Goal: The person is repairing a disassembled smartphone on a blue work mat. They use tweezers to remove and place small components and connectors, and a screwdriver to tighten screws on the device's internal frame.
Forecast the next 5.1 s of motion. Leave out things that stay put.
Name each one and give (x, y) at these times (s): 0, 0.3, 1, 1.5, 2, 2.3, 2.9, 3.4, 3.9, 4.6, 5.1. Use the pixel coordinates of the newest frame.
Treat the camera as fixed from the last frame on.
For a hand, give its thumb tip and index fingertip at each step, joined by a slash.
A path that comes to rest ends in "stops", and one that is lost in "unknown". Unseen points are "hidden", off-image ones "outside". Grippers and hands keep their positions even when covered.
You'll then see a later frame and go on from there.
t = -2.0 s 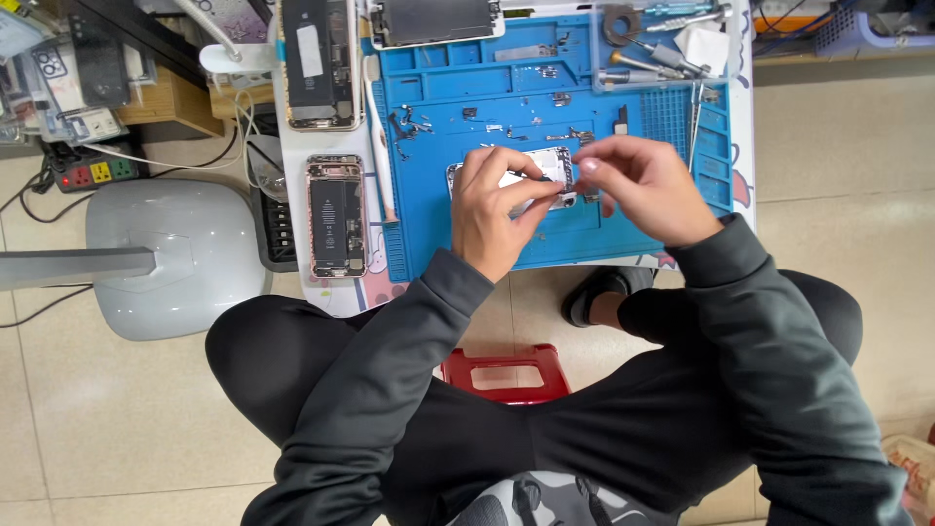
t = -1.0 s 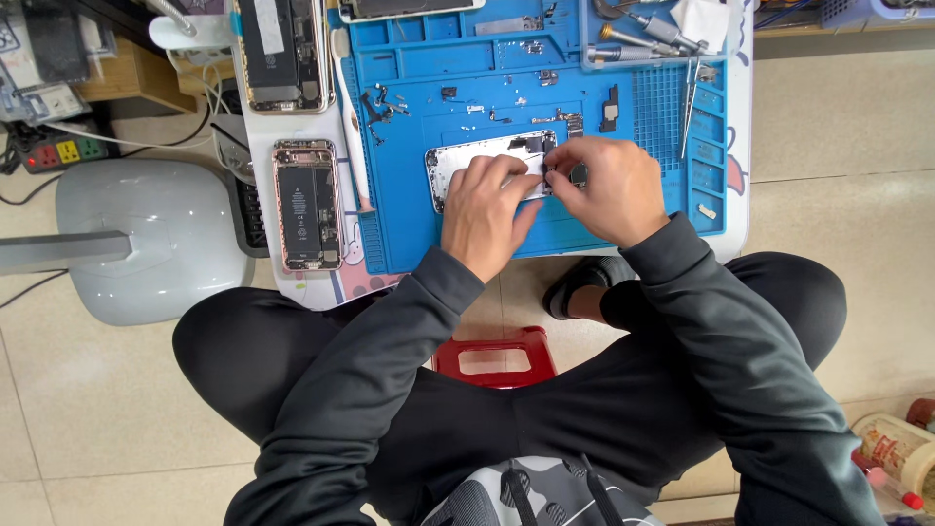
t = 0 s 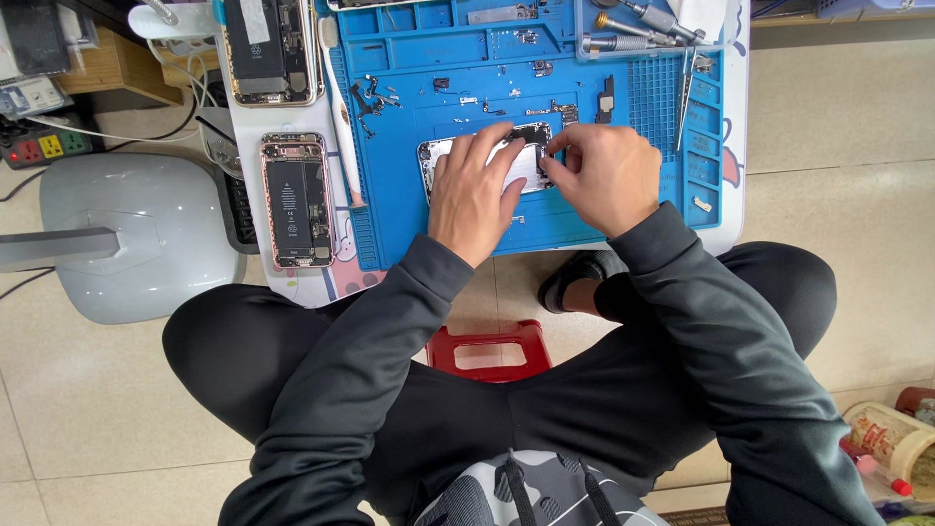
left hand: (520, 177)/(522, 147) (526, 187)/(523, 150) (531, 192)/(529, 188) (527, 194)/(524, 190) (529, 212)/(523, 189) (528, 212)/(525, 175) (528, 216)/(529, 180) (529, 211)/(528, 181) (534, 212)/(532, 183) stops
right hand: (553, 159)/(555, 151) (561, 154)/(562, 150) (563, 174)/(566, 172) (553, 177)/(551, 164) (544, 180)/(542, 175) (542, 175)/(541, 174) (548, 173)/(540, 150) (549, 174)/(544, 165) (547, 173)/(542, 166) (550, 186)/(543, 175) (549, 187)/(545, 176)

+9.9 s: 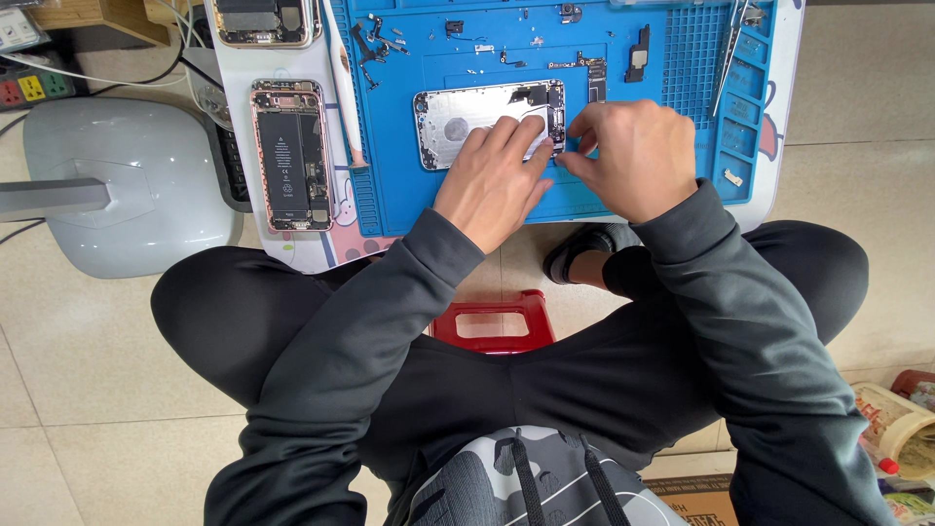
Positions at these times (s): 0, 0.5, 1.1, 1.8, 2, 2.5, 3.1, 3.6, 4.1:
left hand: (548, 177)/(548, 150) (543, 173)/(546, 149) (538, 178)/(542, 147) (541, 179)/(545, 142) (537, 177)/(546, 138) (537, 169)/(549, 133) (543, 168)/(545, 137) (541, 170)/(548, 134) (549, 159)/(557, 117)
right hand: (569, 150)/(579, 135) (561, 145)/(576, 140) (554, 143)/(579, 158) (556, 137)/(581, 162) (556, 141)/(578, 162) (562, 143)/(574, 113) (558, 142)/(568, 103) (550, 143)/(571, 108) (553, 143)/(568, 111)

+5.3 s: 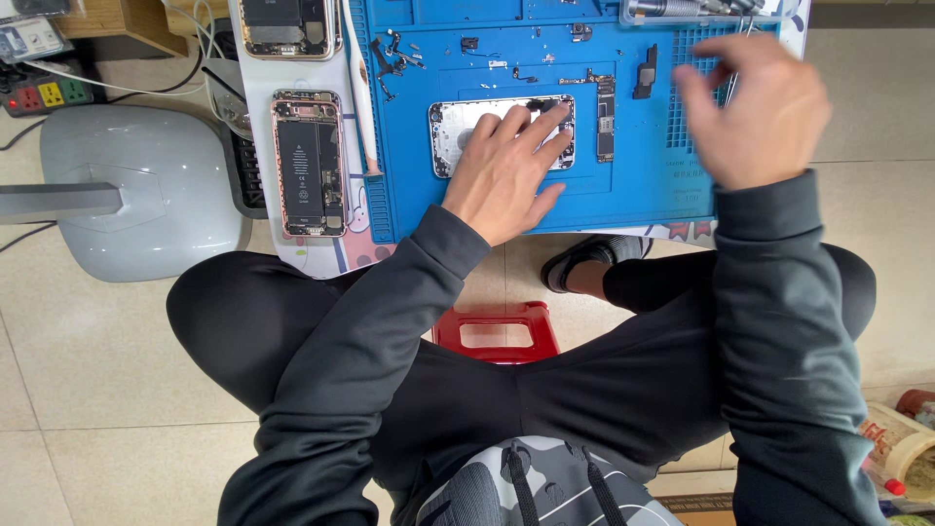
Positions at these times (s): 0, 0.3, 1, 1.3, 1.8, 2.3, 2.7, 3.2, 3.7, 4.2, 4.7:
metal tweezers: (739, 47) (740, 67) (732, 100) (758, 100) (867, 44) (762, 130) (735, 141) (734, 139) (684, 163) (673, 154) (668, 145)
left hand: (562, 185)/(565, 134) (562, 174)/(562, 138) (562, 167)/(564, 138) (574, 167)/(571, 125) (570, 164)/(570, 127) (571, 172)/(567, 134) (576, 163)/(562, 124) (571, 170)/(569, 125) (570, 153)/(572, 133) (572, 145)/(569, 146) (574, 145)/(564, 150)
right hand: (684, 68)/(698, 49) (724, 69)/(744, 69) (770, 85)/(730, 59) (733, 75)/(745, 71) (832, 28)/(813, 32) (707, 125)/(718, 119) (688, 134)/(691, 131) (689, 130)/(692, 128) (624, 150)/(609, 161) (615, 146)/(608, 141) (610, 141)/(602, 137)

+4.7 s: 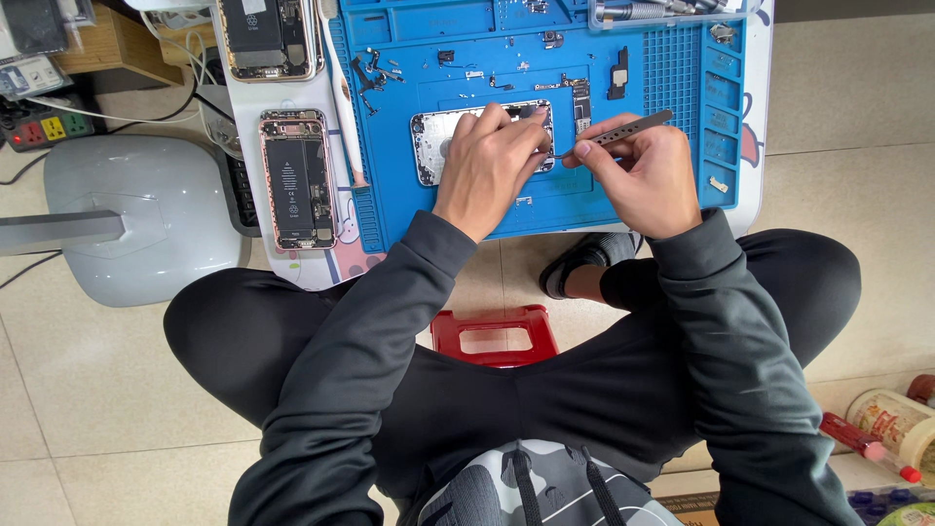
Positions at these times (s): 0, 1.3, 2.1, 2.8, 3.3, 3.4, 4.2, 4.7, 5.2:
metal tweezers: (615, 136) (602, 158) (597, 160) (588, 163) (588, 148) (589, 146) (583, 115) (578, 114) (575, 115)
left hand: (550, 146)/(541, 151) (544, 145)/(538, 147) (545, 146)/(537, 145) (543, 145)/(537, 145) (543, 143)/(535, 143) (543, 145)/(537, 141) (548, 165)/(545, 130) stops
right hand: (583, 140)/(576, 136) (572, 150)/(564, 157) (573, 153)/(565, 159) (568, 153)/(561, 157) (572, 144)/(564, 144) (571, 145)/(566, 144) (570, 106)/(570, 106) stops

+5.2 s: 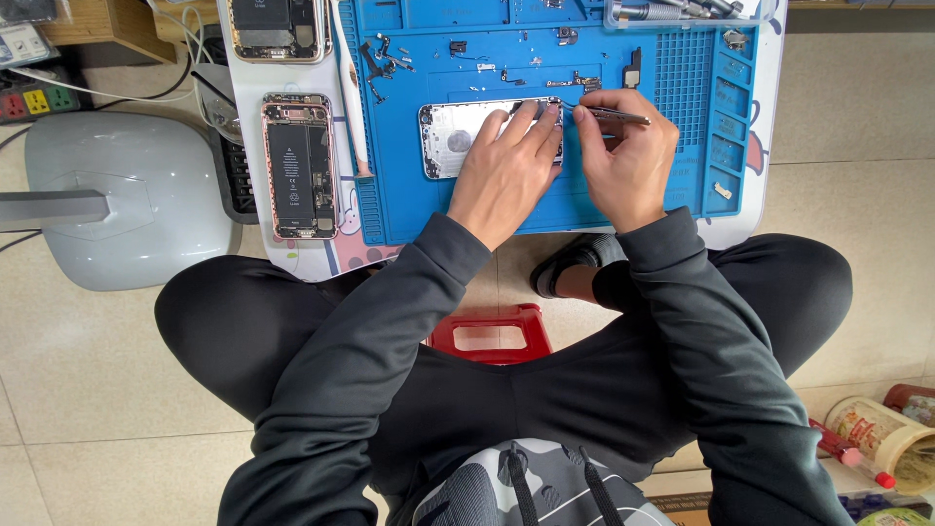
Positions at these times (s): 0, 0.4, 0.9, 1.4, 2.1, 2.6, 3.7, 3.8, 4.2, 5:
metal tweezers: (605, 113) (622, 109) (735, 88) (709, 125) (710, 116) stops
blue-gray precision screwdriver: outside outside outside outside outside outside (610, 55) (610, 54) (602, 60) (594, 65)
right hand: (581, 107)/(582, 104) (595, 99)/(596, 98) (745, 76)/(744, 46) (706, 129)/(704, 112) outside outside (574, 76)/(577, 74) (576, 74)/(579, 77) (569, 80)/(574, 74) (564, 89)/(571, 75)

